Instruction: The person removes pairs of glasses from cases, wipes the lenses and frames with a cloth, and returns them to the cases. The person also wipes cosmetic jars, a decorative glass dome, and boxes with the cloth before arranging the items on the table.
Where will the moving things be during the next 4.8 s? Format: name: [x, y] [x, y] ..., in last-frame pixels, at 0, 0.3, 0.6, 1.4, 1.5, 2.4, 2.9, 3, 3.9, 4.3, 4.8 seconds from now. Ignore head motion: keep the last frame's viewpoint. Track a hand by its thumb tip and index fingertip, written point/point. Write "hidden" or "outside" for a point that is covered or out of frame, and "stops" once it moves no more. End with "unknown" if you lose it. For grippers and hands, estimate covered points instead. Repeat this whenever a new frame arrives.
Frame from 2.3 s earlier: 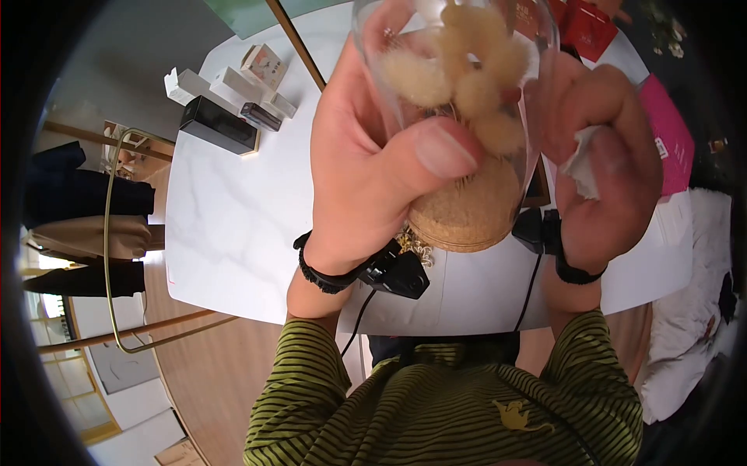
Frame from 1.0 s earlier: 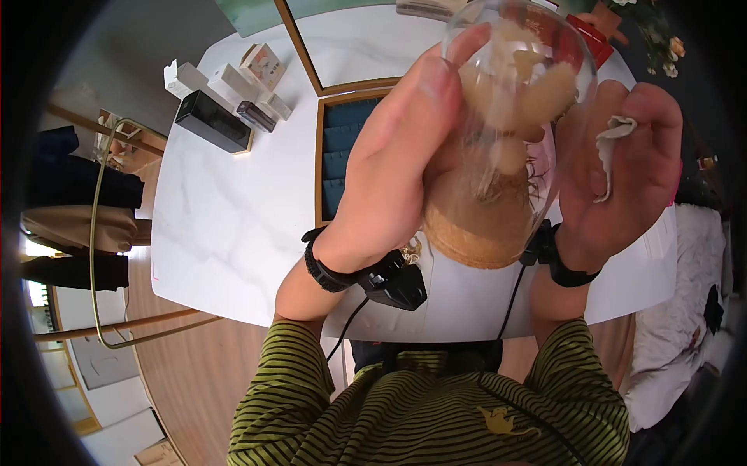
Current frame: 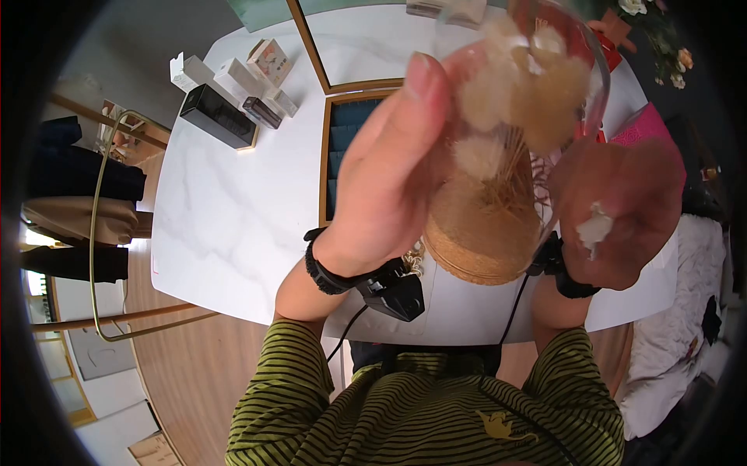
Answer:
glass dome with dried flowers and cork base: [511, 140] [518, 150] [508, 152] [529, 162] [530, 163] [525, 145] [435, 95] [434, 97] [444, 106] [444, 113] [448, 117]
small white wiping cloth: [594, 228] [615, 244] [602, 228] [626, 205] [627, 204] [628, 197] [613, 205] [592, 202] [551, 196] [552, 199] [548, 207]
left hand: [415, 68]/[508, 36] [403, 141]/[506, 65] [411, 95]/[491, 62] [472, 153]/[530, 98] [493, 166]/[531, 95] [466, 103]/[511, 94] [352, 29]/[446, 17] [320, 34]/[445, 19] [353, 29]/[455, 40] unknown
right hand: [573, 255]/[604, 208] [576, 265]/[643, 201] [592, 223]/[625, 177] [649, 196]/[645, 151] [648, 196]/[645, 151] [639, 185]/[637, 136] [596, 184]/[590, 141] [577, 186]/[572, 143] [454, 232]/[539, 190] [444, 243]/[533, 193] [475, 225]/[547, 193]

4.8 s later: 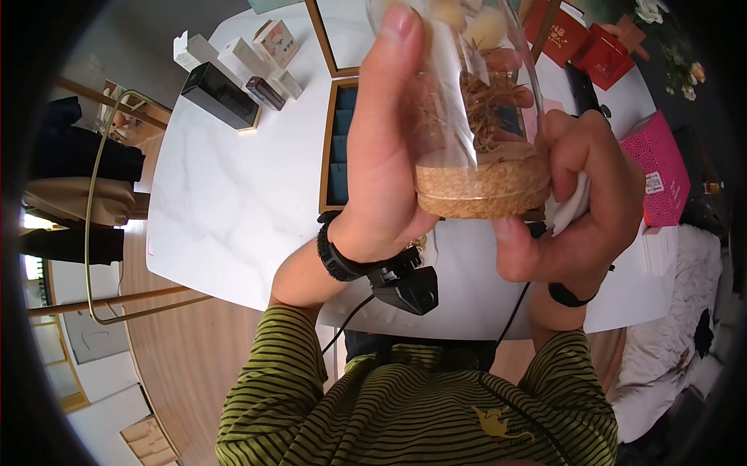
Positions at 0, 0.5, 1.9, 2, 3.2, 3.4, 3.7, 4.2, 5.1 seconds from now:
glass dome with dried flowers and cork base: [469, 103] [471, 102] [546, 157] [545, 158] [536, 142] [538, 145] [525, 137] [507, 116] [511, 209]
small white wiping cloth: [567, 205] [577, 176] [632, 221] [632, 213] [621, 195] [618, 207] [607, 186] [577, 184] [619, 207]
right hand: [492, 218]/[566, 190] [531, 201]/[570, 181] [626, 152]/[622, 160] [627, 147]/[623, 155] [647, 139]/[637, 167] [658, 154]/[636, 180] [640, 119]/[623, 159] [604, 105]/[592, 150] [619, 143]/[618, 162]

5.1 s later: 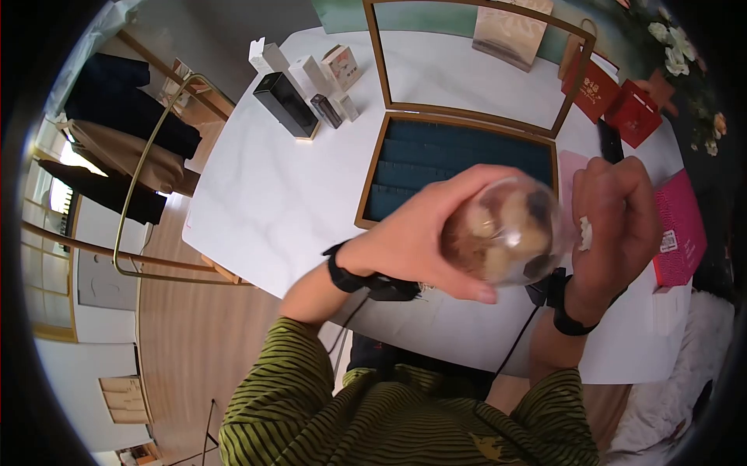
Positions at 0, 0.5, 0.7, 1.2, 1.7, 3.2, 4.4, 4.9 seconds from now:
glass dome with dried flowers and cork base: [502, 233] [307, 58] [315, 45] [342, 58] [358, 71] stops
small white wiping cloth: [585, 233] [657, 285] [669, 297] [673, 292] [684, 251] [687, 269] [715, 314] hidden
left hand: [489, 301]/[520, 172] [327, 52]/[301, 35] [328, 36]/[293, 16] [352, 46]/[323, 28] [369, 71]/[352, 47] [370, 321]/[362, 320] [491, 362]/[470, 368] [491, 366]/[471, 369]
right hand: [586, 180]/[587, 197] [691, 239]/[672, 255] [704, 267]/[681, 281] [706, 268]/[686, 283] [666, 257]/[671, 229] [700, 193]/[673, 206] unknown

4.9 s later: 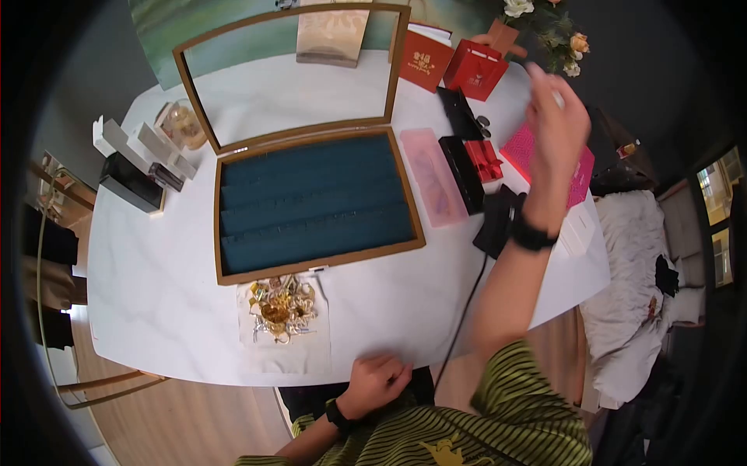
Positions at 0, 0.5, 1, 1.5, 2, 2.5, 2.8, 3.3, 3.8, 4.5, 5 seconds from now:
small white wiping cloth: hidden hidden hidden [486, 248] [416, 345] [415, 345] hidden hidden hidden hidden hidden
small dark cosmetic jar with silver lid: [486, 133] [486, 133] [481, 130] [452, 242] [391, 359] [388, 357] [382, 354] [383, 353] [388, 352] hidden hidden
left hand: [409, 365]/[390, 377] [408, 366]/[390, 376] [409, 364]/[391, 376] [409, 362]/[397, 358] [408, 362]/[397, 339] [399, 358]/[395, 341] [398, 359]/[385, 336] [397, 358]/[386, 334] [400, 357]/[390, 334] [407, 368]/[400, 343] [401, 366]/[395, 339]
right hand: [537, 69]/[529, 88] [489, 125]/[497, 118] [488, 133]/[491, 128] [460, 261]/[463, 242] [392, 347]/[402, 345] [399, 340]/[402, 345] [394, 326]/[390, 325] [399, 324]/[395, 319] [404, 321]/[398, 321] [408, 328]/[407, 322] [407, 327]/[404, 320]

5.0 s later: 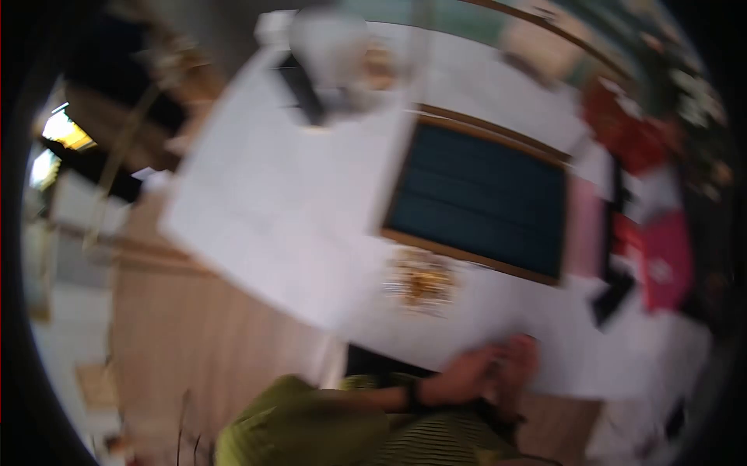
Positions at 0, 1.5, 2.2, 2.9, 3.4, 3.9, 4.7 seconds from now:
small white wiping cloth: hidden hidden hidden [537, 357] [529, 353] [522, 349] [515, 358]
left hand: [498, 380]/[505, 355] [501, 363]/[497, 340] [504, 373]/[504, 351] [502, 374]/[505, 354] [502, 374]/[505, 354] [501, 369]/[501, 348] [498, 364]/[499, 337]

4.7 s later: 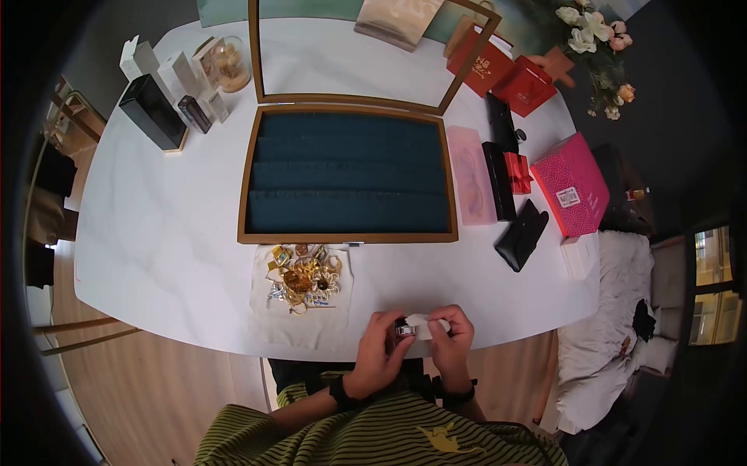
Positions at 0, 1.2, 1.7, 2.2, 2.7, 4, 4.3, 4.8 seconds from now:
small white wiping cloth: [427, 326] [423, 322] [424, 333] [418, 334] [413, 336] [420, 332] [421, 332] [428, 329]
small dark cosmetic jar with silver lid: [404, 329] [395, 326] [392, 326] [385, 325] [387, 323] [390, 327] [396, 331] [397, 336]
left hand: [410, 338]/[400, 311] [400, 339]/[390, 303] [395, 337]/[397, 310] [390, 334]/[390, 312] [389, 331]/[387, 303] [402, 339]/[388, 309] [406, 342]/[397, 318] [406, 346]/[401, 320]
right hand: [421, 324]/[423, 318] [409, 319]/[420, 324] [404, 333]/[409, 327] [405, 330]/[408, 324] [401, 335]/[408, 326] [407, 332]/[406, 323] [408, 333]/[407, 323] [413, 329]/[414, 320]

